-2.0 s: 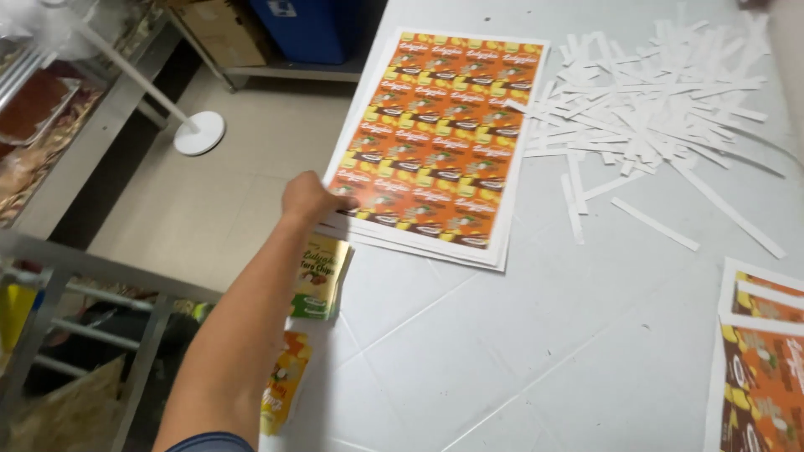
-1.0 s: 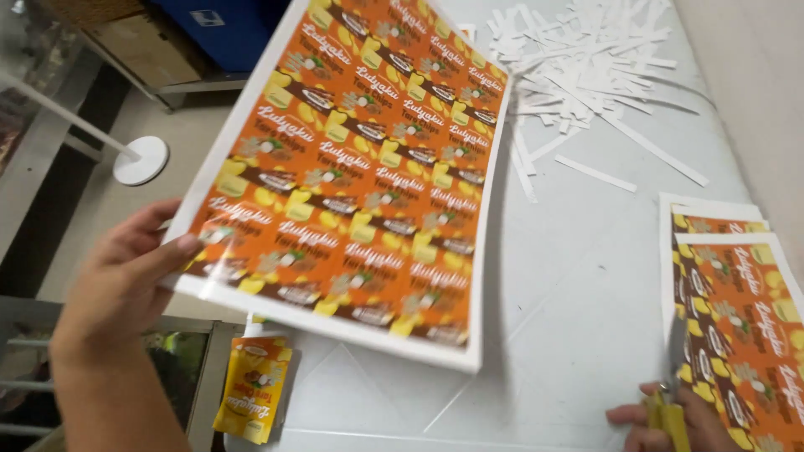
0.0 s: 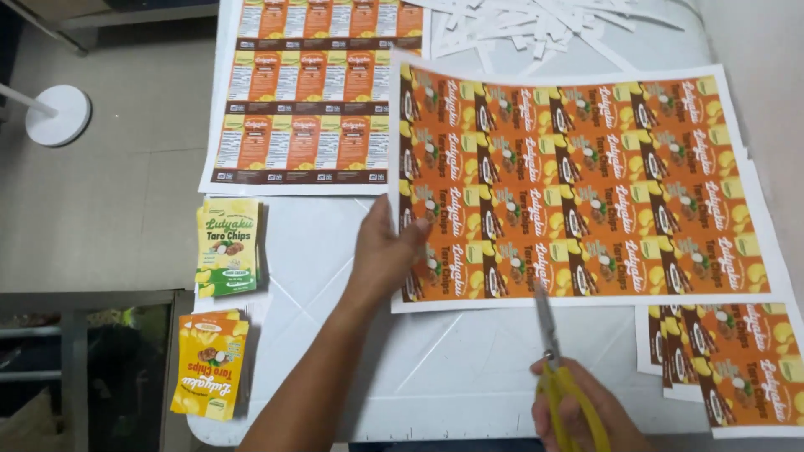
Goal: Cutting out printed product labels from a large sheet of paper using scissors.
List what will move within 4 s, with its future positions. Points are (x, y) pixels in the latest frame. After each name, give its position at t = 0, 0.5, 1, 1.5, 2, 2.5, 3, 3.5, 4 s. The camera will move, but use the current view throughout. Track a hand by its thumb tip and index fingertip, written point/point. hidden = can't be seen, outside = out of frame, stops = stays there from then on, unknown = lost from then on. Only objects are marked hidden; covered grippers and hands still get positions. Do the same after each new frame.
orange printed label sheet: (578, 188) (576, 188) (567, 140) (570, 144) (572, 142) (553, 149) (565, 168) (557, 144) (559, 145)
yellow-handled scissors: (555, 370) (537, 391) (530, 376) (523, 348) (527, 347) (521, 349) (533, 347) stops
left hand: (428, 217)/(421, 201) (411, 217)/(418, 205) (402, 210)/(402, 185) (400, 215)/(401, 189) (404, 214)/(405, 188) (404, 218)/(395, 187) (417, 173)/(410, 158) (405, 175)/(395, 147) (392, 178)/(378, 144)
right hand: (566, 398)/(531, 377) (566, 424)/(514, 389) (553, 420)/(505, 365) (531, 385)/(497, 338) (528, 381)/(503, 339) (525, 373)/(501, 346) (532, 376)/(510, 348) (543, 383)/(509, 348) (532, 385)/(504, 350)

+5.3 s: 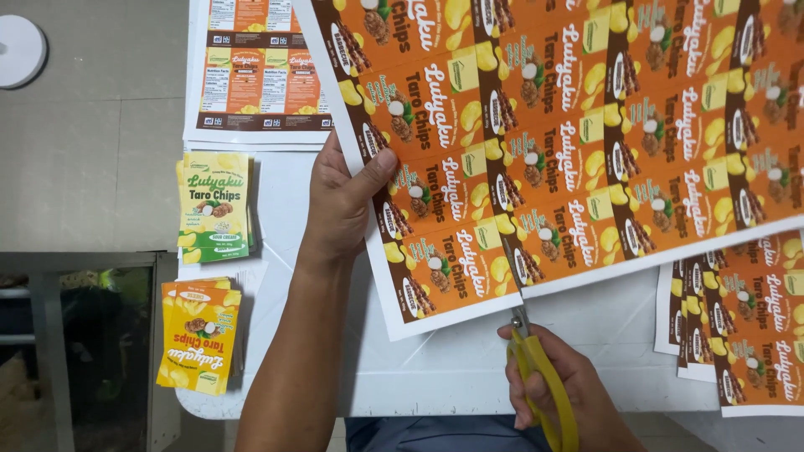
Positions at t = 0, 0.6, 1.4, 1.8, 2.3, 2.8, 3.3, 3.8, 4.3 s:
orange printed label sheet: (584, 126) (588, 138) (587, 139) (596, 144) (596, 145) (594, 183) (592, 174) (613, 179) (611, 178)
yellow-handled scissors: (525, 336) (526, 331) (525, 332) (529, 326) (527, 326) (528, 331) (545, 331) (545, 324) (542, 324)
left hand: (393, 155)/(381, 114) (399, 162)/(391, 121) (401, 165)/(394, 124) (408, 171)/(402, 129) (411, 170)/(403, 131) (421, 172)/(413, 150) (415, 175)/(413, 139) (423, 183)/(420, 141) (424, 183)/(421, 140)
right hand: (528, 374)/(497, 334) (527, 363)/(493, 328) (525, 366)/(494, 330) (529, 356)/(505, 350) (522, 354)/(503, 350) (518, 361)/(538, 352) (540, 361)/(512, 347) (542, 351)/(518, 348) (535, 356)/(509, 328)

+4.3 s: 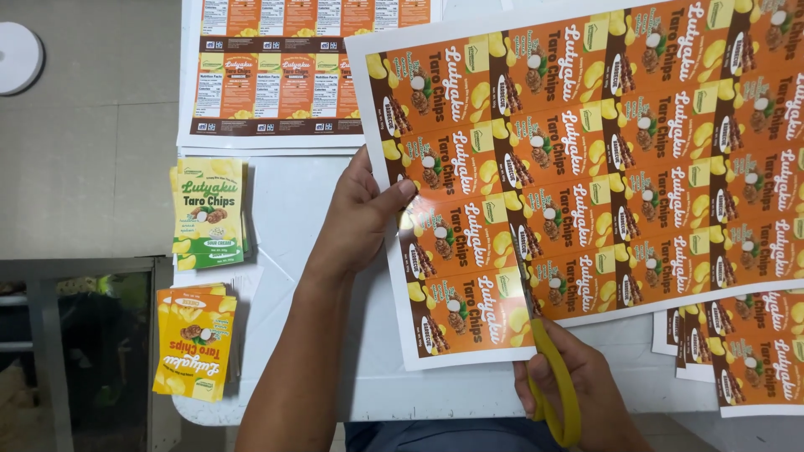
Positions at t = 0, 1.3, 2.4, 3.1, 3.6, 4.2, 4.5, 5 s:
orange printed label sheet: (601, 176) (609, 182) (617, 185) (614, 183) (628, 195) (624, 196) (618, 200) (625, 214)
yellow-handled scissors: (536, 324) (537, 317) (541, 312) (540, 313) (541, 305) (539, 301) (535, 301) (540, 308)
left hand: (415, 185)/(411, 141) (417, 189)/(415, 146) (423, 191)/(420, 150) (421, 190)/(421, 148) (425, 195)/(424, 151) (427, 196)/(427, 154) (429, 198)/(423, 157) (432, 186)/(436, 162)
right hand: (529, 356)/(504, 328) (520, 381)/(516, 312) (544, 334)/(518, 302) (521, 356)/(514, 302) (535, 326)/(512, 293) (513, 336)/(513, 283) (509, 343)/(511, 284) (529, 342)/(513, 296)

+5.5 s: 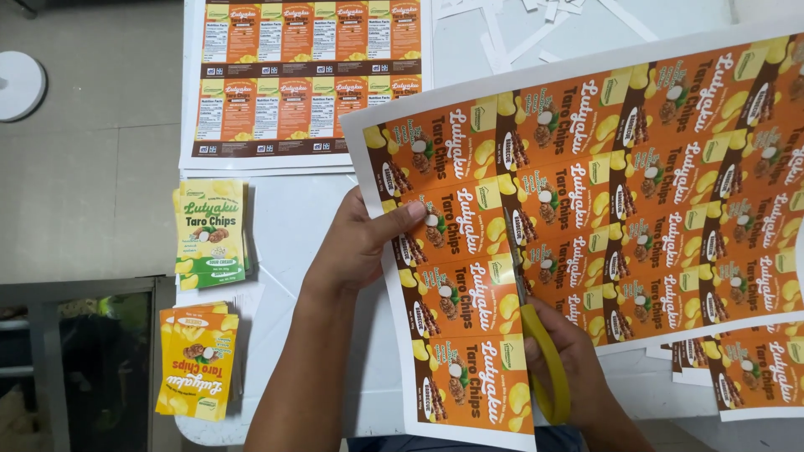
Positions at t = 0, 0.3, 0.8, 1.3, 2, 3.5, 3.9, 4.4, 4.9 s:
orange printed label sheet: (605, 229) (599, 228) (577, 229) (587, 227) (588, 232) (588, 244) stops
yellow-handled scissors: (528, 309) (520, 303) (516, 294) (516, 299) (517, 295) (516, 276) (515, 276) (515, 264) (513, 256)
left hand: (421, 209)/(425, 185) (420, 207)/(421, 184) (408, 179)/(411, 170) (406, 181)/(409, 161) (406, 189)/(410, 171) (414, 195)/(417, 183) (414, 195)/(418, 184) (418, 200)/(422, 186) (419, 201)/(424, 189)
right hand: (523, 339)/(498, 305) (517, 330)/(500, 301) (505, 327)/(491, 289) (512, 330)/(499, 296) (514, 318)/(490, 299) (509, 295)/(487, 278) (509, 299)/(489, 276) (511, 287)/(496, 271) (508, 278)/(489, 269)

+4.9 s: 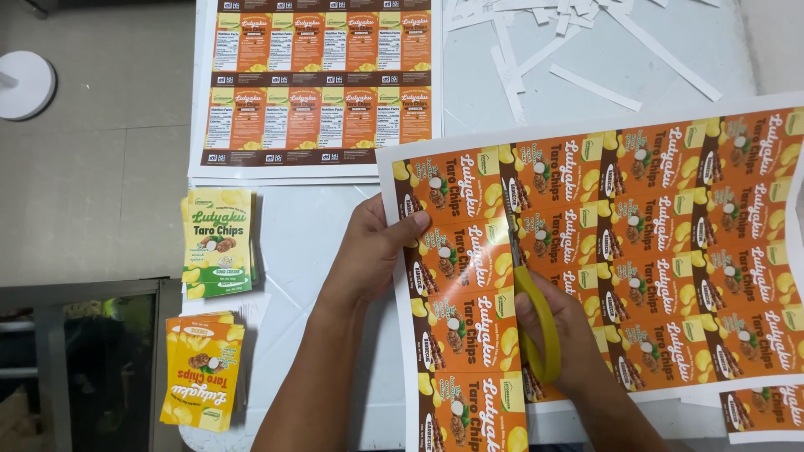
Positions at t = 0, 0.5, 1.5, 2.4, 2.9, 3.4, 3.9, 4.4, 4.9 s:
orange printed label sheet: (601, 269) (599, 267) (598, 269) (598, 262) (596, 261) (596, 262) (594, 262) (586, 260) (581, 254)
yellow-handled scissors: (521, 272) (522, 272) (527, 273) (523, 256) (522, 254) (522, 256) (516, 244) (500, 229) (501, 227)
left hand: (428, 217)/(432, 204) (428, 216)/(434, 201) (427, 220)/(434, 202) (424, 225)/(433, 209) (426, 223)/(431, 213) (426, 223)/(431, 212) (436, 223)/(436, 215) (405, 192)/(408, 186) (403, 191)/(409, 187)
right hand: (517, 296)/(496, 284) (516, 295)/(501, 303) (528, 299)/(506, 297) (521, 279)/(495, 247) (504, 286)/(492, 249) (515, 283)/(491, 250) (499, 289)/(487, 253) (500, 255)/(480, 248) (486, 262)/(472, 242)

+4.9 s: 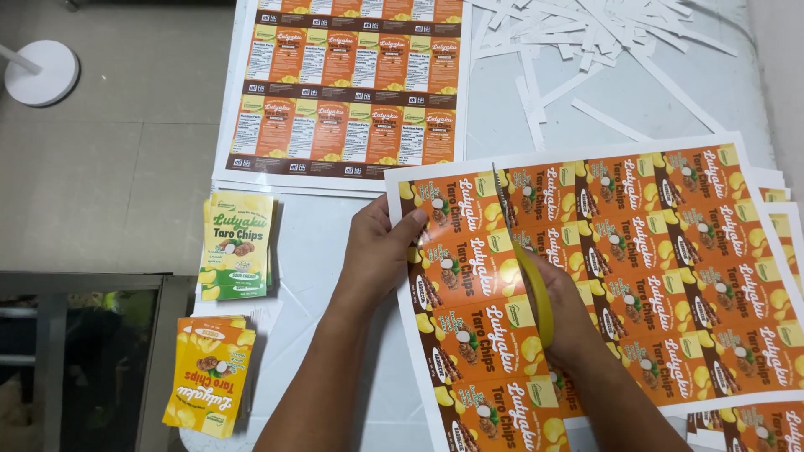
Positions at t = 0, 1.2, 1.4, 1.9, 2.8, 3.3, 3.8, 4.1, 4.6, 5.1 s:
orange printed label sheet: (595, 284) (598, 283) (596, 282) (626, 276) (723, 269) (643, 281) (610, 249) (536, 219) (532, 222) (477, 210)
yellow-handled scissors: (519, 251) (518, 250) (515, 247) (511, 241) (659, 325) (739, 354) (751, 355) (627, 376) (658, 318) (710, 307)
strip of orange labels: hidden hidden hidden (455, 311) (585, 338) (792, 349) (786, 343) (680, 318) (682, 299) (751, 284)
left hand: (428, 210)/(433, 206) (425, 210)/(431, 205) (423, 210)/(429, 205) (418, 214)/(419, 201) (532, 280)/(532, 265) (542, 274)/(510, 242) (517, 263)/(520, 245) (430, 218)/(438, 215) (437, 223)/(445, 227) (377, 215)/(384, 205)
right hand: (503, 285)/(489, 264) (496, 294)/(488, 265) (495, 292)/(487, 265) (512, 255)/(495, 259) (626, 365)/(641, 320) (720, 376)/(747, 351) (717, 385)/(755, 355) (628, 409)/(609, 370) (642, 358)/(646, 320) (679, 344)/(688, 307)

